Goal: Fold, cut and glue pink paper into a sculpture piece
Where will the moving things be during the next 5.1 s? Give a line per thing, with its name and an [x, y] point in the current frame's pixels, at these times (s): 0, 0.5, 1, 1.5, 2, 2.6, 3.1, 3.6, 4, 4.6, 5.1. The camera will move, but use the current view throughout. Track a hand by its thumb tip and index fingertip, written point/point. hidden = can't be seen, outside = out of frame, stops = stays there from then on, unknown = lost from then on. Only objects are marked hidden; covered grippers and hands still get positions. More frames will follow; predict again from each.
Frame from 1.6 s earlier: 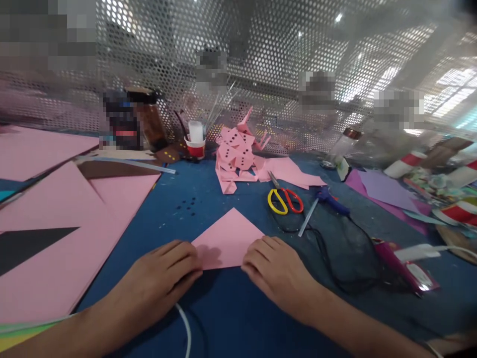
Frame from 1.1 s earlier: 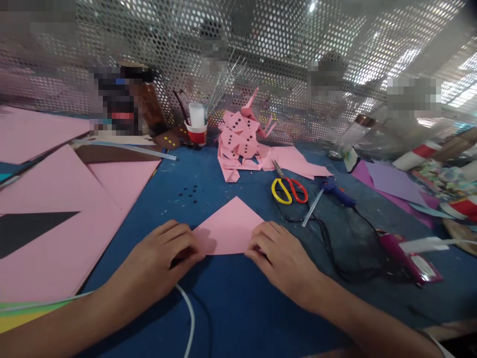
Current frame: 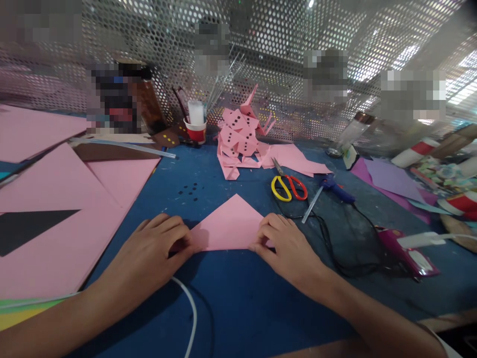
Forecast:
right hand: [253, 243]/[260, 247] [260, 244]/[266, 247] [266, 243]/[272, 249] [271, 242]/[273, 248] [272, 241]/[276, 248] [278, 241]/[284, 247] [283, 240]/[291, 247] [288, 241]/[296, 247] [292, 240]/[299, 246] [302, 239]/[304, 247] [240, 262]/[242, 251]

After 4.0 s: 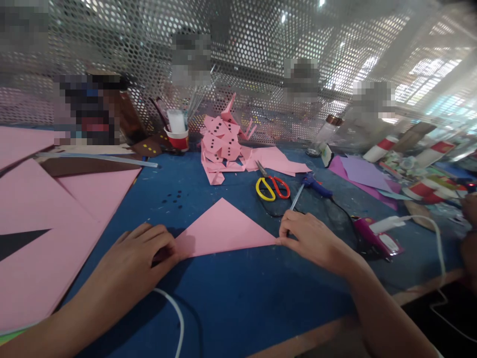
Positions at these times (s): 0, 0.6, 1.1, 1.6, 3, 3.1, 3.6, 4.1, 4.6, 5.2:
left hand: [185, 250]/[170, 258] [186, 250]/[168, 260] [184, 251]/[168, 260] [187, 249]/[168, 260] [200, 247]/[197, 252] [198, 249]/[202, 250] [205, 248]/[208, 246] [208, 249]/[211, 255] [206, 258]/[212, 259] [205, 260]/[210, 263]
right hand: [277, 237]/[284, 243] [287, 236]/[289, 242] [227, 263]/[228, 253] [221, 250]/[227, 249] [225, 244]/[227, 247] [227, 244]/[228, 248] [227, 245]/[227, 249] [227, 246]/[227, 248] [224, 246]/[227, 248] [228, 246]/[228, 246]

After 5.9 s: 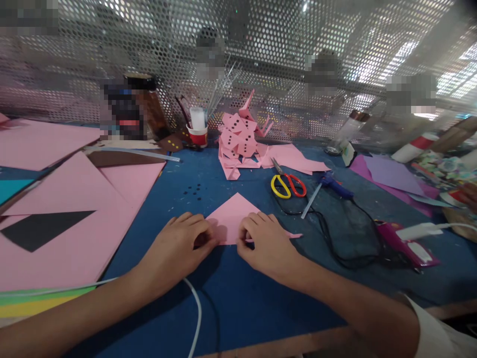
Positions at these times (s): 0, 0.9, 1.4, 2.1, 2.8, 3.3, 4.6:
left hand: [216, 236]/[204, 245] [198, 239]/[184, 245] [192, 240]/[177, 246] [184, 240]/[164, 246] [206, 244]/[213, 252] [220, 246]/[230, 248] [220, 247]/[240, 241]
right hand: [244, 238]/[244, 239] [245, 238]/[245, 240] [246, 238]/[244, 240] [246, 238]/[245, 241] [245, 238]/[244, 240] [244, 238]/[244, 240] [264, 238]/[262, 240]

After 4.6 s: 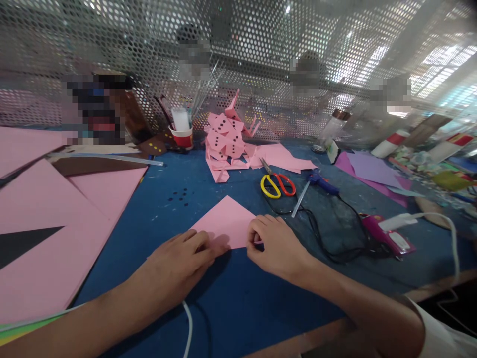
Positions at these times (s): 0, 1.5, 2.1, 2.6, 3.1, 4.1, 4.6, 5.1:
left hand: [210, 254]/[230, 246] [208, 255]/[230, 247] [207, 254]/[231, 246] [209, 256]/[230, 246] [208, 255]/[224, 251] [186, 256]/[203, 253] [175, 253]/[178, 263] [176, 252]/[178, 259]
right hand: [255, 241]/[253, 242] [282, 239]/[280, 239] [294, 237]/[290, 238] [282, 231]/[279, 233] [236, 242]/[234, 243] [239, 241]/[237, 244] [240, 242]/[237, 245] [238, 247]/[236, 247]

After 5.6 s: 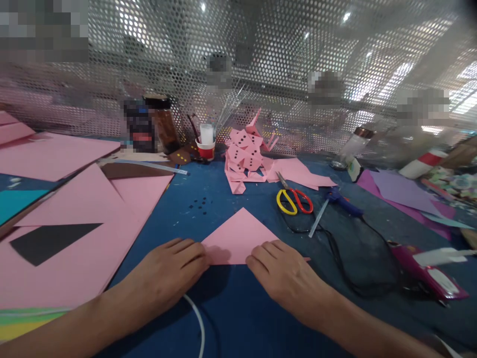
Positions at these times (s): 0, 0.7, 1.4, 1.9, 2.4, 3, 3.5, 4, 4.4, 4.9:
left hand: [202, 262]/[209, 264] [207, 262]/[207, 268] [213, 260]/[213, 265] [212, 261]/[213, 265] [212, 260]/[213, 265] [212, 260]/[213, 265] [213, 259]/[213, 262] [215, 256]/[210, 261] [214, 255]/[206, 260] [207, 256]/[199, 258]
right hand: [262, 267]/[253, 267] [254, 262]/[252, 267] [251, 266]/[251, 268] [250, 265]/[251, 267] [250, 265]/[252, 267] [250, 265]/[251, 267] [257, 263]/[258, 266] [260, 257]/[265, 262] [261, 256]/[269, 261] [262, 256]/[271, 261]

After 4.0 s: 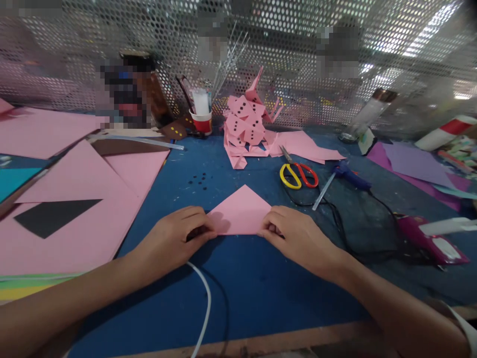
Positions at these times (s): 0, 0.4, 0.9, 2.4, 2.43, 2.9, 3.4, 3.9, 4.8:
left hand: [216, 229]/[212, 233] [216, 228]/[208, 232] [209, 228]/[201, 231] [200, 228]/[189, 230] [199, 228]/[189, 230] [198, 225]/[189, 228] [196, 229]/[187, 230] [196, 229]/[187, 229] [189, 229]/[183, 231]
right hand: [262, 229]/[266, 233] [263, 228]/[270, 233] [263, 228]/[273, 233] [273, 229]/[282, 232] [274, 229]/[283, 232] [284, 228]/[291, 232] [292, 227]/[301, 233] [297, 228]/[304, 232] [302, 229]/[304, 232]

